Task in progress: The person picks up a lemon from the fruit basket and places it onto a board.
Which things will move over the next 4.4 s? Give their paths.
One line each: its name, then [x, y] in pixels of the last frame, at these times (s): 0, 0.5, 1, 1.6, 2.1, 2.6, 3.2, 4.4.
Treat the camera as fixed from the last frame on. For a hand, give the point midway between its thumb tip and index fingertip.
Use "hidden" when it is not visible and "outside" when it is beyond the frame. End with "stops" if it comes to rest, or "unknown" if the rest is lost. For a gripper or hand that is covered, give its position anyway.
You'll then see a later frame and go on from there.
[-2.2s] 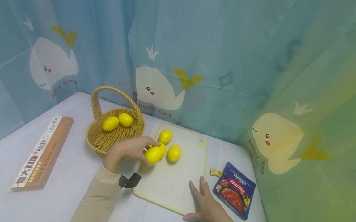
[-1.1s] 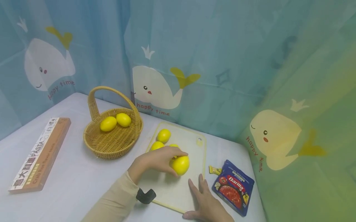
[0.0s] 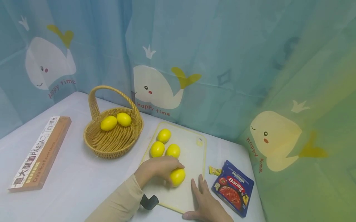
yellow lemon: [177, 177] [171, 177] [165, 172] [165, 171] [177, 166] stops
left hand: [185, 178] [180, 177] [173, 171] [173, 171] [172, 170] [164, 161] [140, 138] [123, 116]

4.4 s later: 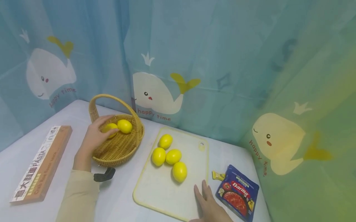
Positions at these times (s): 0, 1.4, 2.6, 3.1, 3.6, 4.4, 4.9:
yellow lemon: [110, 129] [112, 130] [117, 136] [118, 137] [122, 139] stops
left hand: [124, 122] [126, 127] [126, 134] [128, 136] [130, 138] stops

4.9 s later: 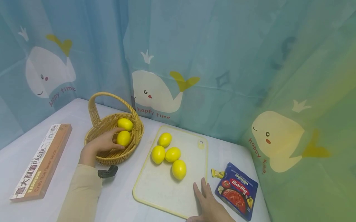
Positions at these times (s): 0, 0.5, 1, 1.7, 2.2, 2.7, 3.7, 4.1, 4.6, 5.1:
yellow lemon: [123, 138] [124, 139] [124, 139] [124, 136] [124, 134] [126, 135] [134, 143] [140, 147] [145, 151] [147, 159]
left hand: [131, 138] [131, 139] [131, 139] [131, 136] [131, 134] [133, 135] [143, 144] [148, 146] [152, 151] [155, 161]

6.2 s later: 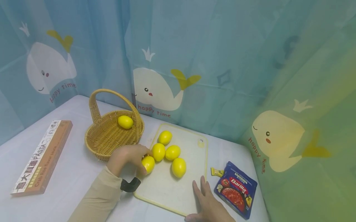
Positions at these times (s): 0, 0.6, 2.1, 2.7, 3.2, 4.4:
left hand: [156, 165] [155, 168] [156, 166] [156, 165] [156, 163] [130, 121]

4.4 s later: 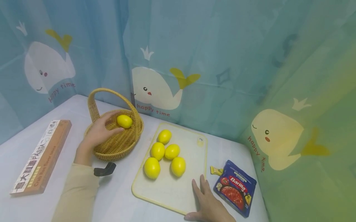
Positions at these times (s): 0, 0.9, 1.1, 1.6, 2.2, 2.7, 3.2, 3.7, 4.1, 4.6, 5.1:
yellow lemon: [125, 121] [125, 121] [125, 121] [125, 122] [125, 123] [125, 124] [126, 125] [127, 126] [129, 127] [132, 129] [132, 131]
left hand: [129, 120] [131, 122] [131, 124] [132, 128] [131, 127] [130, 126] [131, 127] [131, 127] [132, 128] [135, 130] [136, 132]

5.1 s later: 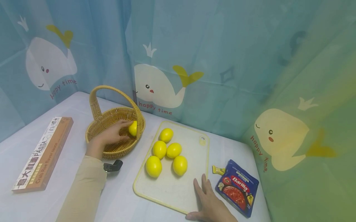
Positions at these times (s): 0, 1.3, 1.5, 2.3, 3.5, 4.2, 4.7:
yellow lemon: [134, 129] [131, 133] [131, 134] [131, 134] [130, 136] stops
left hand: [138, 130] [139, 134] [139, 134] [139, 136] stops

